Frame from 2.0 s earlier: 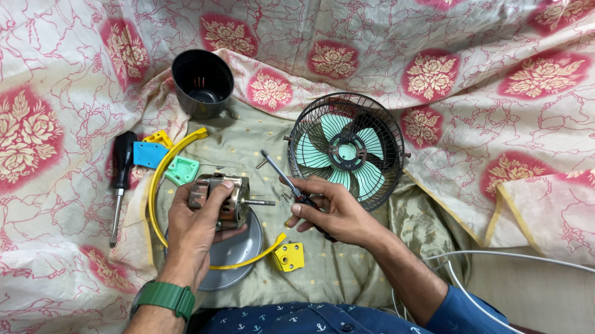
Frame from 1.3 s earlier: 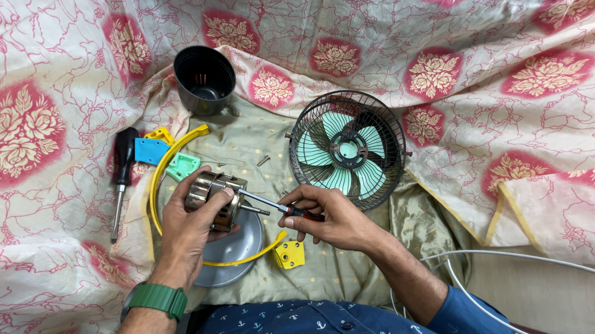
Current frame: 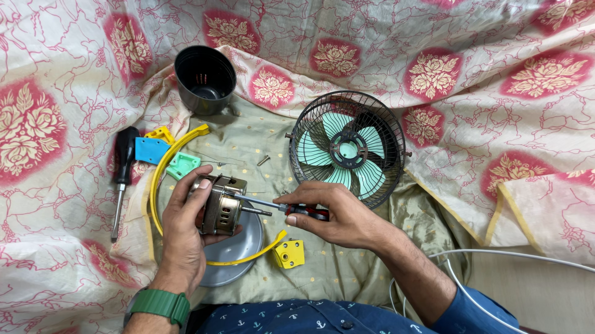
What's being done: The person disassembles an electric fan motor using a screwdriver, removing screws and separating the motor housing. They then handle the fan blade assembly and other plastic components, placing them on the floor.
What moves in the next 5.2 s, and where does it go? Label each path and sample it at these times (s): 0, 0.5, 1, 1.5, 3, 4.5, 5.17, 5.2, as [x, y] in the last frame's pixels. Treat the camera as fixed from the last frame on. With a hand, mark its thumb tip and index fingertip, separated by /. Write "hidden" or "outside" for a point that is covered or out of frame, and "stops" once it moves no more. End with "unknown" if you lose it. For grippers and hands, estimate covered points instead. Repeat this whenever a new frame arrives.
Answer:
metal fan motor: [219, 205] [214, 204] [209, 204] [207, 205] [215, 197] [271, 220] [287, 200] [287, 199]
red and black screwdriver: [283, 207] [279, 201] [276, 202] [274, 204] [279, 212] [303, 190] [321, 181] [320, 180]
left hand: [206, 184]/[212, 169] [203, 184]/[206, 168] [199, 182]/[203, 167] [199, 183]/[204, 165] [212, 168]/[217, 158] [256, 184]/[284, 195] [298, 199]/[275, 165] [300, 204]/[276, 163]
right hand: [287, 224]/[275, 201] [290, 212]/[285, 196] [285, 211]/[284, 200] [282, 217]/[284, 204] [292, 210]/[284, 228] [285, 208]/[272, 193] [304, 185]/[298, 201] [303, 184]/[298, 202]

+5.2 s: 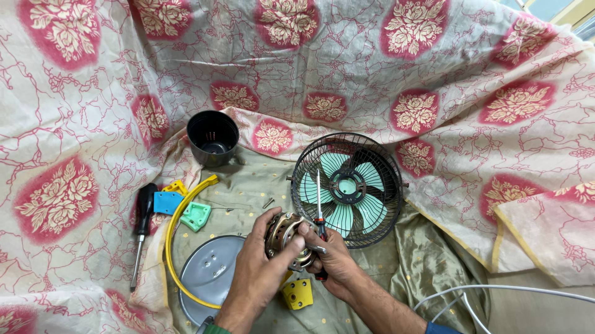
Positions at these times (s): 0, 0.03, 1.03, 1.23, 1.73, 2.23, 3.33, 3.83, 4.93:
metal fan motor: [289, 241] [289, 241] [259, 224] [253, 225] [248, 229] [246, 229] [244, 232] [244, 235] [239, 228]
red and black screwdriver: [320, 220] [319, 219] [310, 220] [305, 223] [302, 230] [302, 231] [297, 234] [299, 238] [292, 242]
left hand: [298, 240]/[276, 209] [300, 245]/[277, 206] [269, 230]/[251, 199] [262, 238]/[245, 202] [257, 240]/[241, 204] [255, 241]/[242, 204] [254, 246]/[239, 211] [254, 247]/[240, 212] [248, 246]/[231, 207]
right hand: [304, 225]/[301, 241] [304, 224]/[301, 242] [316, 236]/[308, 216] [318, 237]/[313, 218] [313, 244]/[309, 226] [316, 238]/[310, 231] [308, 245]/[306, 227] [308, 242]/[303, 243] [302, 254]/[304, 240]

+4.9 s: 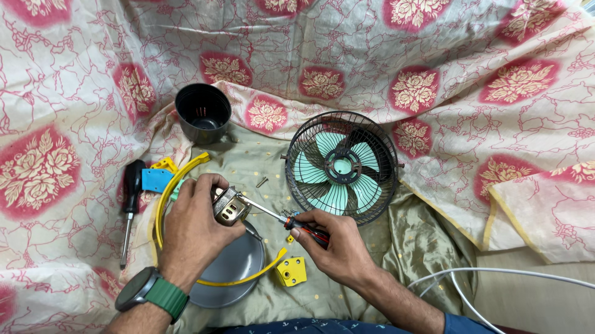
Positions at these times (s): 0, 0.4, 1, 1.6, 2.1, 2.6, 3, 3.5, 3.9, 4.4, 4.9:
metal fan motor: [230, 206] [232, 206] [233, 204] [234, 206] [269, 216] [280, 209] [276, 209] [258, 209] [238, 200] [228, 191] [222, 188]
red and black screwdriver: [284, 221] [289, 226] [288, 227] [286, 231] [298, 218] [314, 204] [312, 201] [304, 200] [300, 213] [272, 241] [270, 239]
left hand: [239, 224]/[221, 184] [244, 225]/[227, 185] [244, 225]/[227, 186] [245, 222]/[225, 185] [280, 242]/[260, 184] [258, 193]/[260, 181] [262, 204]/[256, 184] [232, 204]/[246, 191] [209, 197]/[225, 180] [205, 194]/[212, 174] [206, 191]/[199, 172]
right hand: [294, 232]/[297, 219] [303, 227]/[296, 237] [295, 241]/[296, 233] [292, 250]/[294, 246] [302, 199]/[286, 227] [300, 209]/[299, 219] [287, 213]/[293, 218] [289, 215]/[286, 201] [304, 223]/[283, 215] [282, 266]/[275, 233] [276, 263]/[270, 231]

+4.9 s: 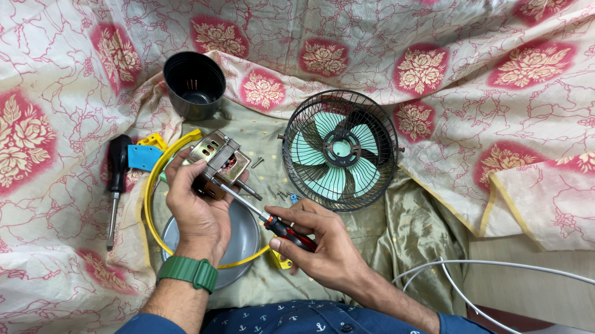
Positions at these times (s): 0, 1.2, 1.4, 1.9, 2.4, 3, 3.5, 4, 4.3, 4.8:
metal fan motor: [216, 164] [208, 161] [207, 159] [209, 158] [210, 157] [208, 162] [211, 162] [211, 159] [214, 160] [200, 174]
left hand: [199, 167]/[190, 146] [179, 169]/[178, 145] [182, 171]/[177, 145] [184, 167]/[174, 139] [182, 166]/[175, 138] [181, 163]/[175, 148] [196, 157]/[184, 151] [197, 154]/[182, 148] [199, 155]/[185, 149] [180, 162]/[170, 159]
right hand: [272, 244]/[266, 211] [282, 211]/[274, 223] [274, 231]/[281, 215] [279, 221]/[274, 215] [283, 214]/[271, 235] [273, 231]/[272, 226] [286, 218]/[269, 220] [287, 209]/[274, 224] [292, 207]/[275, 229] [282, 242]/[279, 229]

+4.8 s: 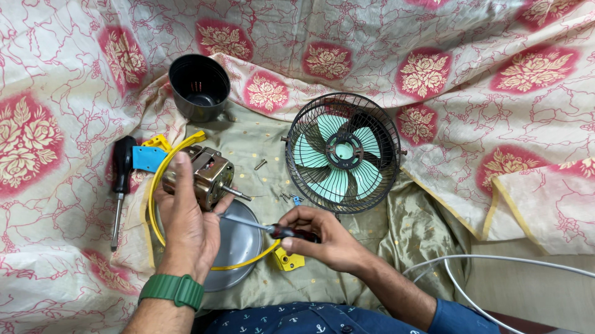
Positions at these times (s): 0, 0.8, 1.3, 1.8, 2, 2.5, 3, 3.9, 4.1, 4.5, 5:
metal fan motor: [203, 176] [266, 214] [275, 225] [216, 220] [204, 221] [230, 231] [232, 230] [239, 224] [241, 222] [248, 219] [252, 222]
red and black screwdriver: [271, 229] [298, 192] [310, 186] [339, 184] [337, 187] [302, 199] [295, 199] [303, 195] [318, 183] [305, 181] [301, 181]
long thin metal screw: hidden hidden hidden hidden hidden hidden hidden [292, 195] [283, 190] [271, 198] [271, 202]
left hand: [184, 165]/[174, 161] [245, 200]/[268, 196] [285, 213]/[280, 205] [203, 208]/[224, 203] [190, 207]/[209, 206] [217, 215]/[237, 215] [222, 213]/[240, 216] [234, 212]/[230, 214] [247, 217]/[227, 206] [268, 223]/[225, 206] [273, 229]/[232, 206]
right hand: [284, 245]/[281, 232] [280, 228]/[276, 196] [289, 215]/[285, 201] [327, 188]/[321, 195] [324, 200]/[322, 199] [294, 204]/[301, 205] [295, 207]/[296, 196] [298, 202]/[301, 203] [293, 195]/[290, 194] [280, 202]/[280, 205] [278, 206]/[280, 206]

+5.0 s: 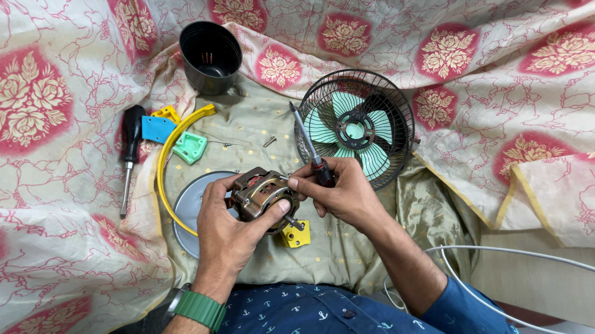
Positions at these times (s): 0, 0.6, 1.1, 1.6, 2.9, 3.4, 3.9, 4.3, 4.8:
metal fan motor: [264, 199] [268, 207] [262, 212] [251, 221] [227, 223] [207, 223] [183, 228] [187, 229] [194, 225]
red and black screwdriver: [316, 160] [322, 175] [339, 187] [342, 198] [278, 163] [266, 194] [243, 202] [241, 199] [280, 193]
yellow plastic bracket with holes: [297, 235] [297, 235] [297, 235] [297, 235] [268, 170] [273, 169] stops
curved yellow plastic arm: [160, 173] [160, 173] [160, 173] [160, 173] [160, 173] [165, 183] [142, 197] stops
round gray fan base: [218, 216] [218, 216] [218, 216] [218, 216] [218, 216] [228, 222] [197, 230] [192, 227] [192, 227]
left hand: [285, 207]/[245, 182] [267, 209]/[252, 185] [246, 189]/[266, 188] [236, 198]/[252, 192] [205, 200]/[222, 196] [184, 199]/[205, 197] [155, 208]/[178, 203] [160, 209]/[184, 205] [168, 204]/[190, 200]
right hand: [291, 184]/[293, 184] [308, 185]/[299, 190] [330, 202]/[328, 199] [325, 206]/[324, 204] [267, 185]/[274, 155] [263, 208]/[271, 197] [234, 212]/[241, 200] [231, 209]/[224, 184] [270, 196]/[271, 183]

